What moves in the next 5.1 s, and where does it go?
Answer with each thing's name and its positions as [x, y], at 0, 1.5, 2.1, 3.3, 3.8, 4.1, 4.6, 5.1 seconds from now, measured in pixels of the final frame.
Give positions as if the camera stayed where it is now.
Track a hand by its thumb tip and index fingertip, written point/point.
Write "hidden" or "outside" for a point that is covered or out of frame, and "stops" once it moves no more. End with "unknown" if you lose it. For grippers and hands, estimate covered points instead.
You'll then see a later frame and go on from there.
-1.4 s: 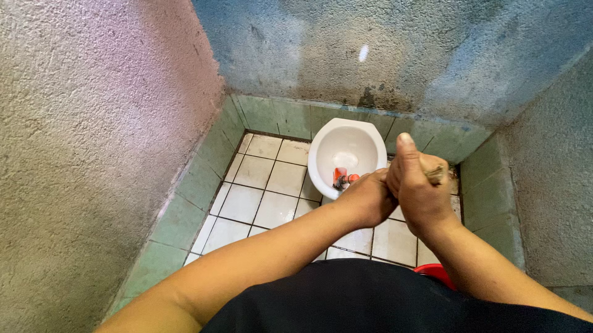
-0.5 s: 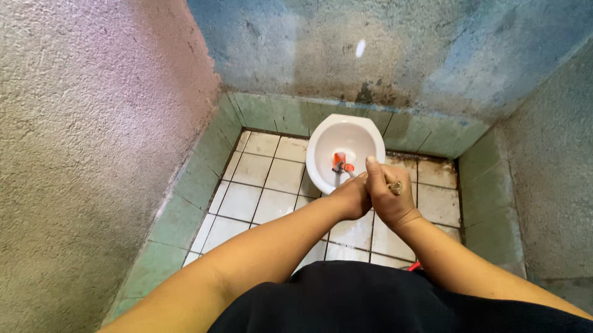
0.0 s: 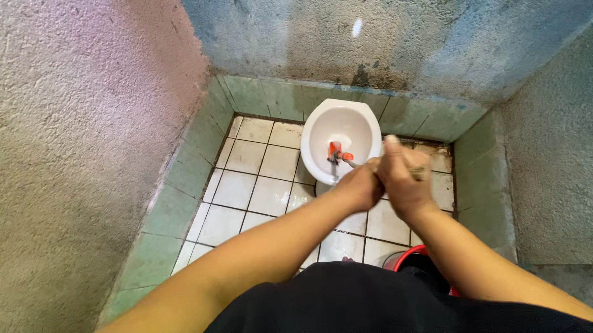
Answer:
orange toilet brush with long wooden handle: [356, 166] [348, 162] [352, 161] [348, 160] [358, 152] [363, 154] [365, 152] [359, 148]
left hand: [391, 176]/[393, 168] [383, 173]/[387, 166] [408, 167]/[405, 161] [402, 163]/[402, 156] [390, 172]/[393, 169] [411, 158]/[414, 159] [411, 157]/[406, 162] [400, 156]/[400, 156]
right hand: [391, 137]/[399, 172] [366, 135]/[372, 167] [406, 119]/[410, 150] [402, 122]/[405, 158] [365, 147]/[364, 165] [432, 109]/[430, 150] [430, 109]/[429, 147] [410, 114]/[407, 148]

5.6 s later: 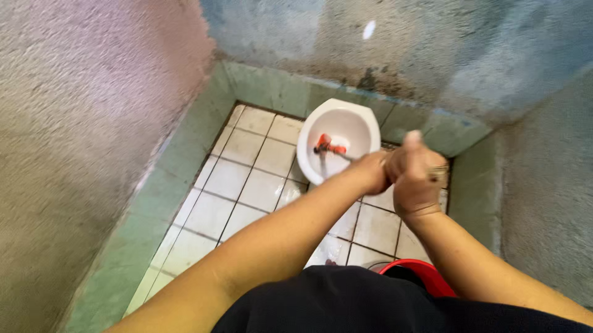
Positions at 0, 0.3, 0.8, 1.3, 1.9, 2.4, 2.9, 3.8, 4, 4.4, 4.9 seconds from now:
orange toilet brush with long wooden handle: [353, 160] [351, 161] [345, 172] [340, 177] [345, 182] [339, 179] [313, 182] [327, 206] [327, 210] [349, 224] [362, 218]
left hand: [398, 171]/[395, 168] [397, 176]/[403, 172] [410, 177]/[402, 177] [402, 184]/[401, 181] [389, 209]/[399, 194] [373, 213]/[380, 205] [352, 212]/[357, 205] [375, 222]/[375, 218] [389, 229]/[386, 221] [394, 245]/[393, 237] [405, 234]/[417, 225]
right hand: [425, 129]/[412, 169] [405, 127]/[400, 169] [443, 129]/[446, 177] [427, 139]/[423, 181] [356, 172]/[361, 204] [339, 184]/[342, 211] [317, 177]/[317, 207] [362, 194]/[359, 229] [394, 204]/[392, 246] [391, 227]/[389, 263] [404, 209]/[395, 245]

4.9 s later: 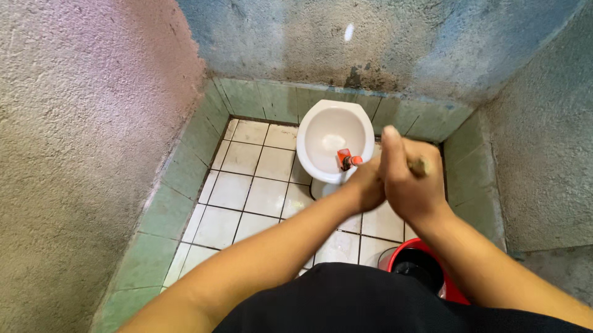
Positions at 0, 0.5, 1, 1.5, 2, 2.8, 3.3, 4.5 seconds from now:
orange toilet brush with long wooden handle: [360, 164] [329, 144] [345, 148] [356, 172] [352, 186] [345, 208] [334, 207] [328, 202]
left hand: [399, 176]/[408, 168] [351, 162]/[352, 148] [406, 177]/[403, 174] [397, 191]/[387, 193] [396, 216]/[388, 199] [362, 222]/[372, 228] [361, 224]/[370, 229] [359, 214]/[372, 221]
right hand: [390, 136]/[389, 172] [344, 137]/[338, 152] [480, 109]/[477, 156] [423, 214]/[407, 191] [438, 223]/[422, 229] [377, 234]/[374, 241] [363, 231]/[362, 231] [351, 220]/[355, 225]

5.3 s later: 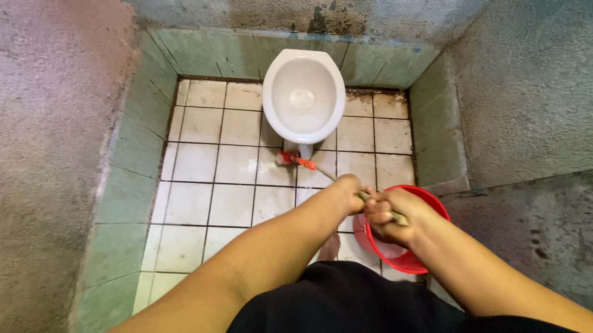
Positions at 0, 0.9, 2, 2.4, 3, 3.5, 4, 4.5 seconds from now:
orange toilet brush with long wooden handle: [333, 178] [334, 175] [360, 170] [384, 172] [405, 191] [404, 199] [404, 195] [426, 186]
left hand: [361, 186]/[370, 188] [364, 180]/[378, 183] [384, 190]/[390, 190] [405, 198]/[410, 195] [420, 215]/[426, 213] [422, 220]/[427, 218] [423, 211]/[424, 210] [473, 235]/[472, 221]
right hand: [371, 196]/[367, 191] [372, 192]/[369, 190] [400, 200]/[402, 202] [447, 222]/[443, 222] [486, 249]/[472, 240] [495, 253]/[477, 247] [485, 247]/[481, 241] [499, 244]/[501, 235]

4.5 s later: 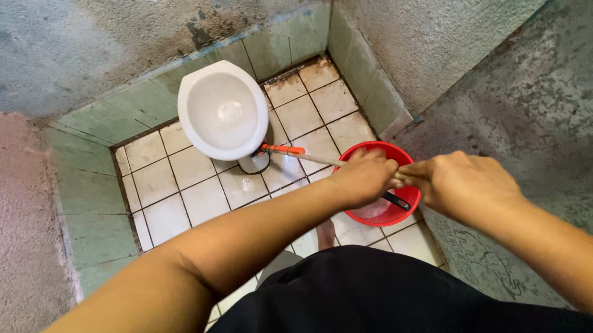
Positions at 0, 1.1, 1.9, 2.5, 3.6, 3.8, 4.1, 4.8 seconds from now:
orange toilet brush with long wooden handle: [332, 162] [330, 167] [315, 165] [313, 168] [307, 170] [308, 180] [291, 188] [253, 152]
left hand: [396, 182]/[389, 170] [392, 185]/[383, 181] [367, 185]/[359, 182] [369, 190]/[366, 186] [355, 191]/[348, 184] [373, 192]/[363, 188] [386, 194]/[363, 192] [304, 136]/[300, 124]
right hand: [405, 186]/[409, 174] [422, 191]/[398, 185] [382, 191]/[371, 185] [383, 201]/[369, 188] [365, 192]/[357, 183] [381, 191]/[373, 182] [408, 196]/[391, 182] [321, 133]/[315, 136]

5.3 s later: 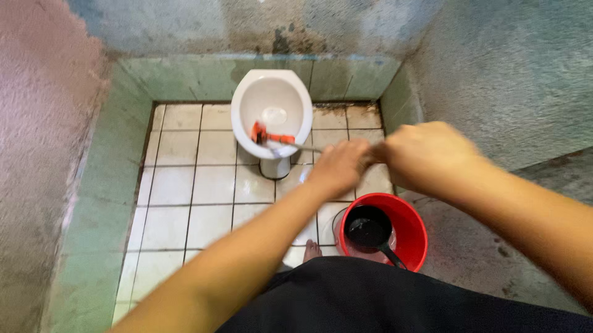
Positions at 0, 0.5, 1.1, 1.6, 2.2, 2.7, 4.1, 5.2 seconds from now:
orange toilet brush with long wooden handle: [315, 150] [325, 146] [302, 115] [263, 109] [239, 96] [252, 94] [245, 109] [253, 98]
left hand: [370, 160]/[368, 147] [386, 161]/[378, 154] [372, 98]/[360, 97] [318, 117]/[319, 107] [284, 104]/[291, 99] [294, 109]/[301, 97] [276, 144]/[278, 136] [285, 111]/[285, 103]
right hand: [399, 160]/[370, 164] [409, 166]/[383, 161] [482, 53]/[451, 52] [333, 40]/[318, 98] [275, 41]/[275, 77] [269, 50]/[278, 86] [214, 108]/[223, 122] [284, 61]/[277, 74]

